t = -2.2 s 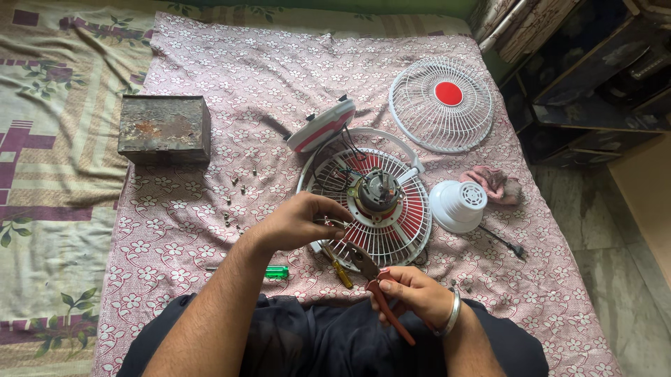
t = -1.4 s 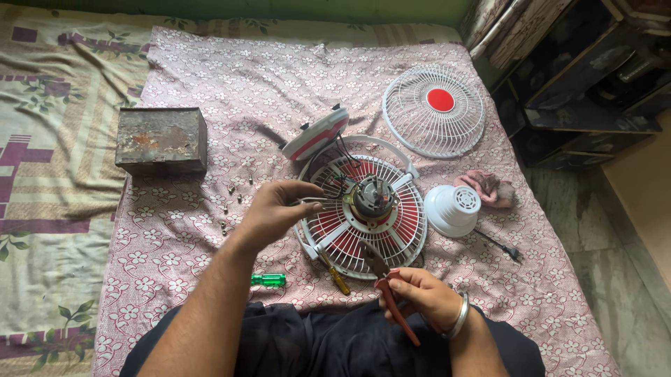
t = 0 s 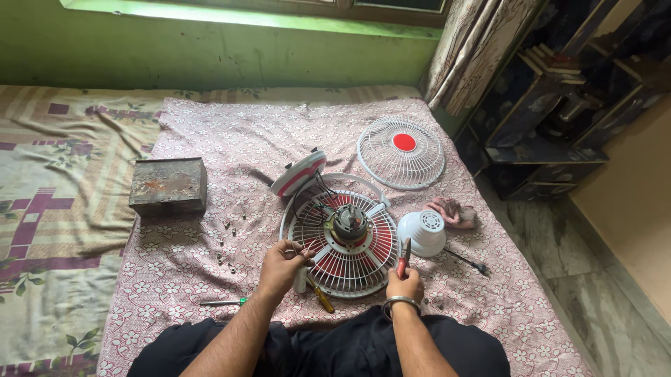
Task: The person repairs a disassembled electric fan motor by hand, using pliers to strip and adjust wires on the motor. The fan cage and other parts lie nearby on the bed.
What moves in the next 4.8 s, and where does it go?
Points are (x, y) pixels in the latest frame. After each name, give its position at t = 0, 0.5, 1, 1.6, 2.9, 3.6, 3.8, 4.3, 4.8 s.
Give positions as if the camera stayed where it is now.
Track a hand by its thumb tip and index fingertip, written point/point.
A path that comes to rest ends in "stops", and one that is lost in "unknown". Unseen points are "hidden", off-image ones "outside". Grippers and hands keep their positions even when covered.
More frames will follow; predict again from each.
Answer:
red-handled pliers: (403, 262) (391, 270) (386, 272) (375, 282) (366, 270) (359, 270) (360, 270) (346, 265) (277, 259)
left hand: (307, 251)/(304, 250) (314, 256)/(310, 253) (314, 254)/(311, 251) (311, 257)/(306, 254) (314, 243)/(308, 242) (314, 240)/(308, 237) stops
right hand: (391, 269)/(401, 271) (382, 277)/(395, 272) (378, 281)/(391, 278) (376, 278)/(388, 283) (374, 274)/(396, 261) (371, 275)/(396, 262) (372, 275)/(396, 263) (376, 259)/(389, 254) (342, 217)/(346, 206)

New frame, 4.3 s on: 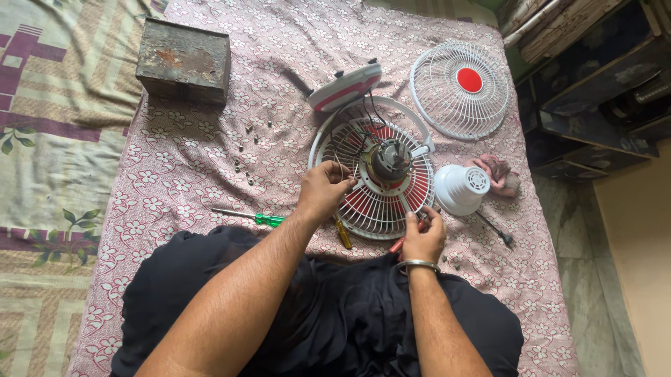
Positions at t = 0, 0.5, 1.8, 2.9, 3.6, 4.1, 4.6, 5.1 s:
red-handled pliers: (417, 227) (416, 191) stops
left hand: (354, 181)/(347, 175) (355, 178)/(349, 174) (351, 176)/(355, 167) (350, 172)/(356, 167) (361, 168)/(361, 167) (364, 171)/(364, 170) (365, 170)/(367, 168) (369, 172)/(370, 170)
right hand: (409, 213)/(423, 209) (393, 162)/(400, 150) (370, 165)/(371, 161) (365, 167)/(373, 167) (370, 171)/(373, 168) (373, 170)/(378, 168) (371, 172)/(373, 170) (375, 167)/(375, 169)

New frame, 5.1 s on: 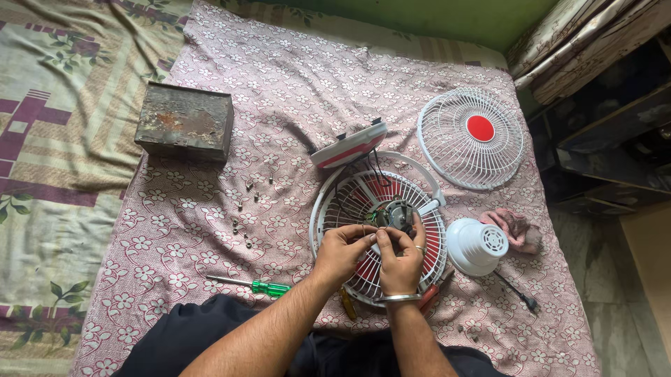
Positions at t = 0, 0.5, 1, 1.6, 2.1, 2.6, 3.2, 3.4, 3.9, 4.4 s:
red-handled pliers: (431, 292) (431, 292) (431, 292) (431, 292) (431, 292) (422, 305) (439, 303) (459, 286) (370, 282) (382, 273)
small white capacitor with wires: (374, 249) (361, 264) (364, 260) (367, 258) (364, 256) (362, 257) stops
left hand: (375, 237)/(377, 232) (353, 229)/(357, 226) (365, 227)/(344, 218) (372, 234)/(375, 229) (371, 233)/(370, 228) (368, 231)/(369, 225) (364, 230)/(365, 226) (364, 230)/(366, 224) stops
right hand: (381, 232)/(382, 231) (385, 229)/(385, 233) (385, 230)/(384, 233) (382, 232)/(383, 233) (429, 239)/(443, 232) (423, 296)/(427, 310) (447, 289)/(442, 289) (464, 283)/(459, 267) (395, 279)/(384, 285) (393, 272)/(381, 275)

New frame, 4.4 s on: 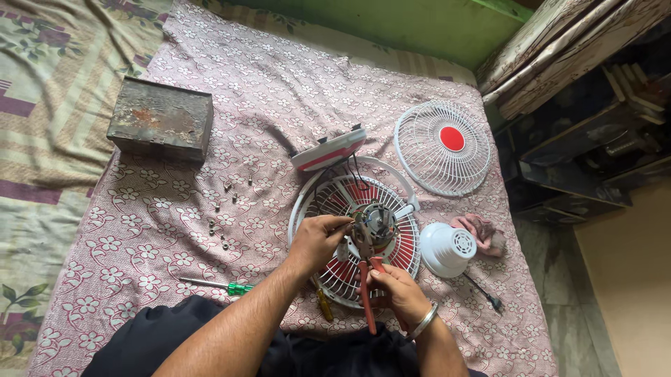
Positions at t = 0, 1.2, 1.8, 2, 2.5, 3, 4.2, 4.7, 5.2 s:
right hand: (374, 270)/(362, 274) (372, 269)/(356, 270) (376, 268)/(360, 271) (375, 264)/(361, 276) (375, 266)/(362, 278) (372, 266)/(357, 274) (384, 273)/(376, 290) (386, 273)/(379, 295) (390, 264)/(382, 288)

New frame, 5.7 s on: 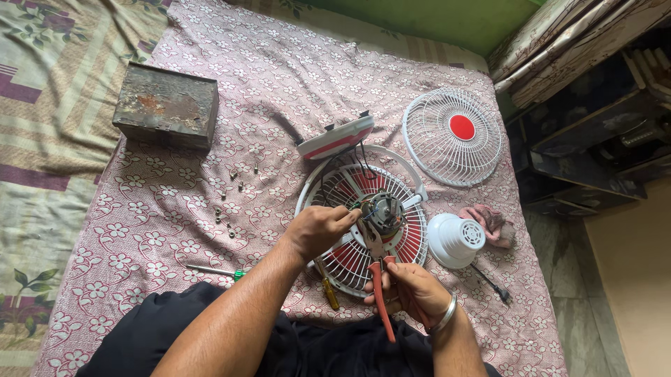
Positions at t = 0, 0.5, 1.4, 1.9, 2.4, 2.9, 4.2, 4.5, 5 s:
left hand: (341, 219)/(359, 211) (344, 224)/(361, 212) (350, 224)/(362, 214) (351, 222)/(361, 214) (347, 219)/(362, 210) (357, 217)/(360, 230) (359, 215)/(359, 227) (359, 217)/(360, 225) (359, 216)/(360, 221)
right hand: (396, 261)/(386, 283) (400, 258)/(391, 279) (404, 260)/(398, 278) (405, 258)/(400, 276) (398, 258)/(383, 269) (395, 265)/(382, 277) (393, 267)/(380, 278) (394, 266)/(379, 278) (392, 272)/(389, 291)

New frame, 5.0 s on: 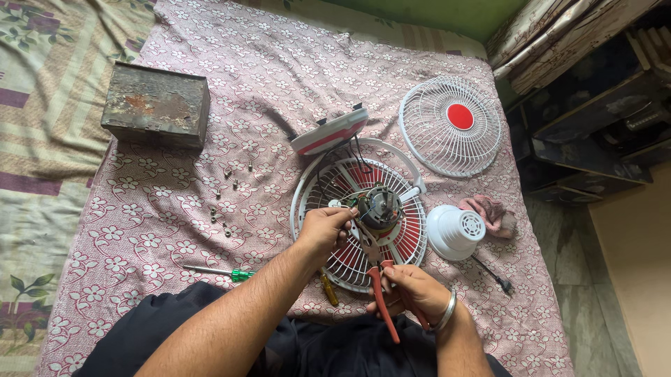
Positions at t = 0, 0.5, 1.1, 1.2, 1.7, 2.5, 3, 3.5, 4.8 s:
left hand: (355, 211)/(356, 216) (356, 212)/(358, 216) (356, 210)/(359, 216) (356, 211)/(359, 217) (355, 210)/(353, 221) (354, 208)/(356, 218) (355, 209)/(356, 222) (356, 211)/(352, 227) (352, 208)/(339, 226)
right hand: (389, 267)/(387, 286) (393, 265)/(389, 285) (389, 263)/(387, 282) (390, 260)/(384, 278) (392, 260)/(378, 272) (392, 262)/(386, 284) (386, 265)/(380, 286) (389, 263)/(384, 283) (384, 256)/(375, 273)

